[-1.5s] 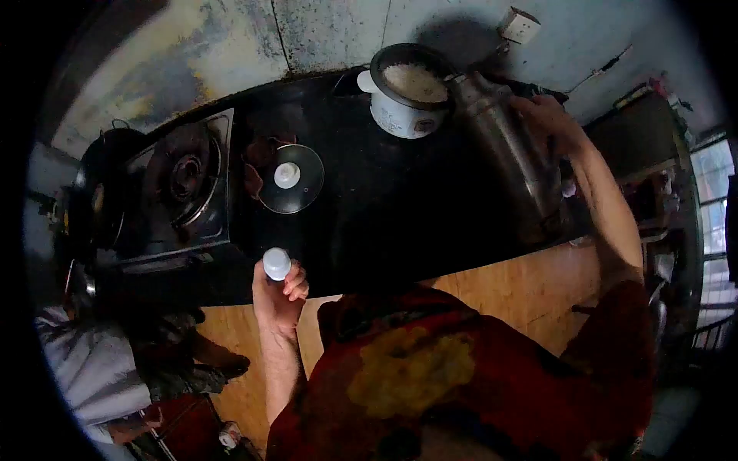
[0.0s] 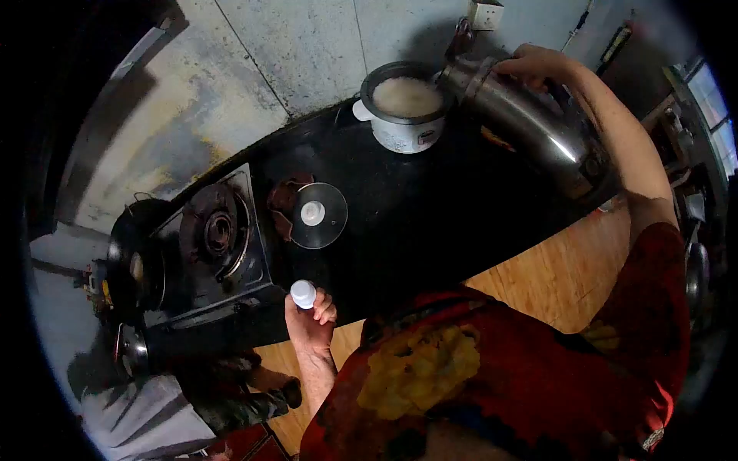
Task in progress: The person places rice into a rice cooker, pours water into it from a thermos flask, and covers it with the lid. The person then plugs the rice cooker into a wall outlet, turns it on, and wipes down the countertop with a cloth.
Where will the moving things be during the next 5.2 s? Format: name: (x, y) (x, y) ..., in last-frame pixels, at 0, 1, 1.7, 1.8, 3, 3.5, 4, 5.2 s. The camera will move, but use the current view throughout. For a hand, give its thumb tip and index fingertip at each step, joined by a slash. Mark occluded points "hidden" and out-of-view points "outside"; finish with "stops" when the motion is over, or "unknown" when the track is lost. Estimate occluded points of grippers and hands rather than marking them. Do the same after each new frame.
steel thermos flask: (533, 124) (546, 137) (620, 226) (622, 218) (518, 139) (538, 108) (659, 228) (676, 248)
white thermos stopper: (303, 294) (319, 271) (423, 266) (433, 273) (348, 269) (388, 247) (605, 192) (658, 226)
left hand: (292, 291)/(308, 290) (307, 266)/(322, 267) (412, 259)/(425, 261) (421, 268)/(433, 270) (336, 267)/(350, 265) (372, 240)/(389, 241) (603, 188)/(593, 175) (688, 242)/(695, 208)
right hand: (498, 71)/(521, 81) (630, 117)/(634, 153) (661, 239)/(655, 245) (660, 222)/(655, 213) (509, 73)/(531, 89) (619, 89)/(621, 117) (683, 259)/(679, 263) (665, 272)/(662, 273)

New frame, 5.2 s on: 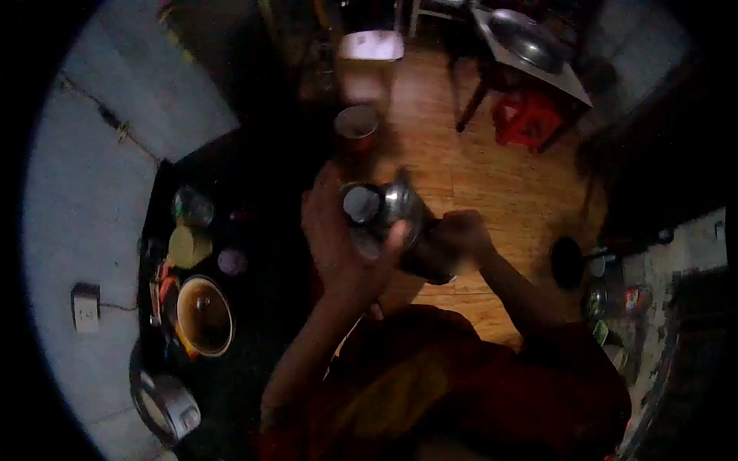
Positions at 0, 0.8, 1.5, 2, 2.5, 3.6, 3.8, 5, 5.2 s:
steel thermos flask: (398, 234) (424, 217) (364, 171) (362, 182) (341, 181) stops
left hand: (397, 226)/(338, 170) (311, 209)/(296, 206) (308, 226)/(288, 210) (306, 220)/(288, 206) (313, 219)/(294, 211) outside outside unknown
right hand: (435, 235)/(437, 231) (414, 191)/(416, 191) (356, 165)/(357, 164) (355, 171)/(354, 168) (376, 185)/(373, 186) outside outside outside outside

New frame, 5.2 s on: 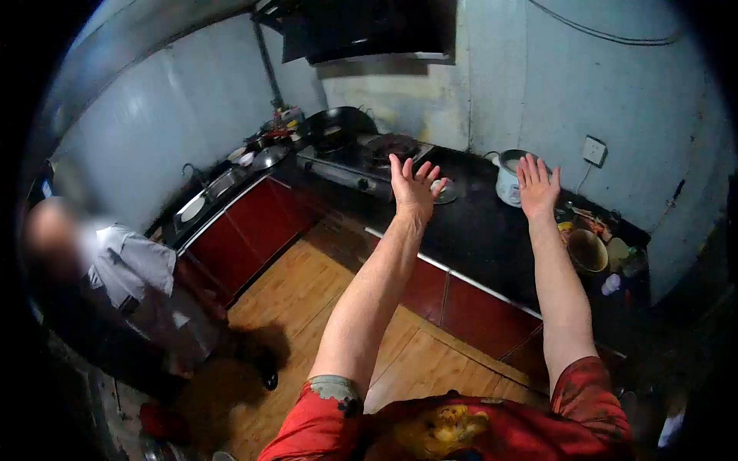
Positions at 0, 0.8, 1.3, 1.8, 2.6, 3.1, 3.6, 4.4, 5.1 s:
glass lid with white knob: (444, 190) hidden hidden hidden hidden (341, 157) (340, 131) (388, 111) (388, 109)
left hand: (393, 154)/(411, 161) (294, 125)/(311, 125) (164, 212)/(173, 211) (211, 203)/(225, 211) (291, 132)/(297, 137) (331, 135)/(331, 130) (335, 111)/(334, 113) (386, 100)/(388, 97) (374, 93)/(373, 92)
right hand: (560, 166)/(538, 160) (378, 97)/(363, 100) (236, 147)/(221, 154) (285, 166)/(274, 174) (342, 133)/(335, 136) (354, 133)/(351, 135) (376, 149)/(372, 147) (395, 167)/(393, 165) (399, 165)/(396, 161)

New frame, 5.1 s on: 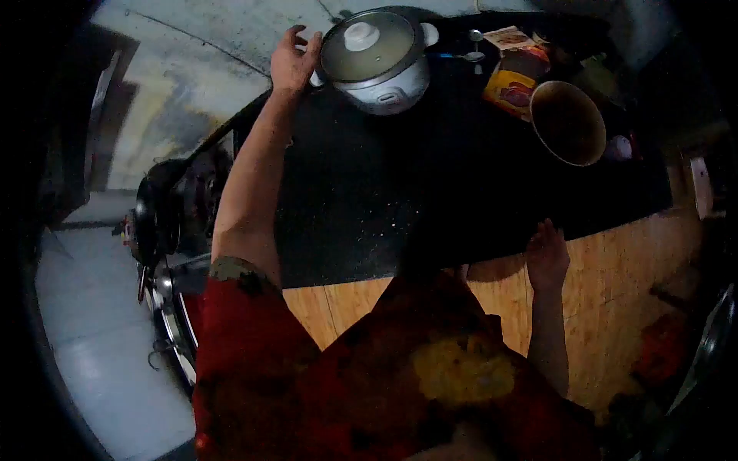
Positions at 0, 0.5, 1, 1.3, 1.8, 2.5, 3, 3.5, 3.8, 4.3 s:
brown cloth: (270, 166) (270, 166) (270, 166) (271, 164) (299, 111) (429, 135) (441, 198) (352, 188) (515, 133) (519, 123)
left hand: (322, 41)/(305, 37) (318, 147)/(322, 147) (323, 111)/(326, 105) (287, 159)/(270, 146) (317, 92)/(318, 87) (450, 142)/(466, 129) (451, 207)/(471, 198) (390, 202)/(394, 182) (545, 180)/(558, 162) (495, 202)/(507, 167)
right hand: (562, 233)/(550, 223) (465, 68)/(454, 73) (413, 56)/(419, 46) (432, 112)/(429, 111) (493, 256)/(490, 254) (488, 267)/(478, 258) (521, 259)/(508, 252) (555, 273)/(541, 264) (590, 278)/(576, 267) (534, 43)/(525, 43)

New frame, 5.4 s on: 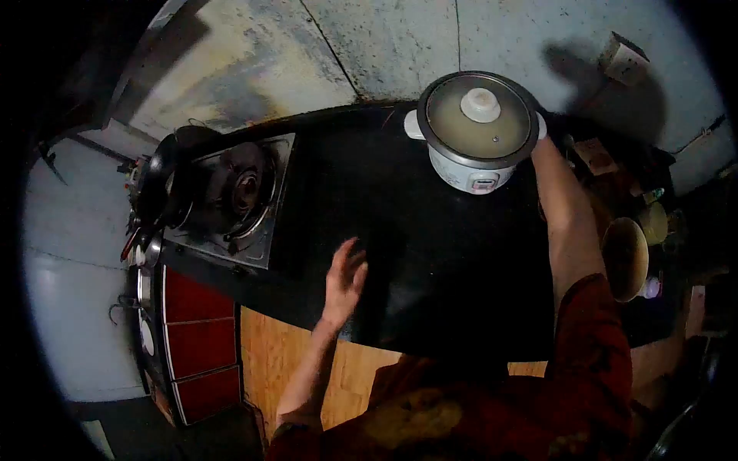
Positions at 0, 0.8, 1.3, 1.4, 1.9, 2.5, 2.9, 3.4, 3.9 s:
white rice cooker: (475, 141) (433, 166) (421, 185) (422, 185) (422, 185) (424, 182) (437, 178) (481, 143) (484, 142)
black power cord with plug: hidden hidden hidden hidden (537, 111) (519, 68) (539, 64) (449, 38) (333, 94)
left hand: (367, 266)/(356, 240) (366, 143)/(391, 145) (342, 158)/(375, 161) (338, 163)/(372, 164) (345, 239)/(365, 239) (395, 247)/(386, 229) (433, 236)/(413, 215) (496, 208)/(461, 183) (426, 215)/(407, 201)
right hand: (519, 103)/(508, 103) (495, 156)/(486, 152) (507, 159)/(509, 155) (531, 142)/(534, 136) (553, 127)/(551, 123) (581, 85)/(580, 77) (608, 71)/(609, 66) (467, 18)/(461, 11) (338, 136)/(330, 121)

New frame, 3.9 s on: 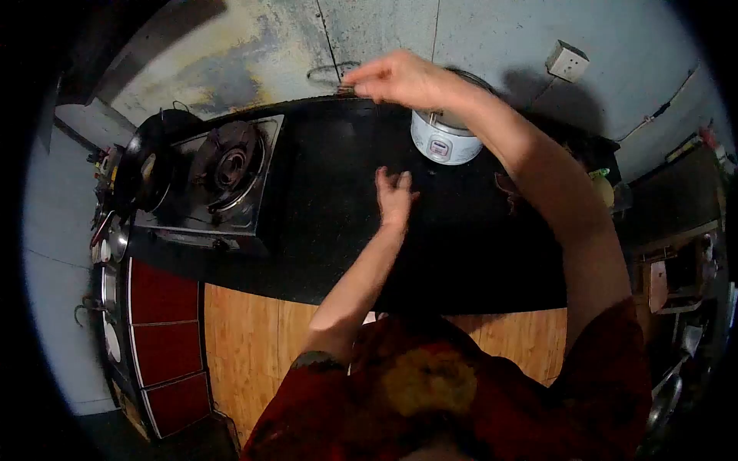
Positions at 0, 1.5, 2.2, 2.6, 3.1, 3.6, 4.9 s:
black power cord with plug: (334, 76) (554, 194) (501, 36) (541, 87) (552, 101) (559, 110) (552, 116)
left hand: (406, 175)/(387, 169) (498, 157)/(501, 153) (449, 43)/(471, 29) (395, 89)/(394, 96) (385, 88)/(392, 96) (384, 210)/(389, 211) (363, 306)/(371, 303)
right hand: (364, 88)/(354, 81) (512, 234)/(509, 222) (525, 20)/(520, 31) (599, 79)/(594, 85) (563, 78)/(564, 81) (561, 80)/(568, 85) (555, 92)/(559, 95)

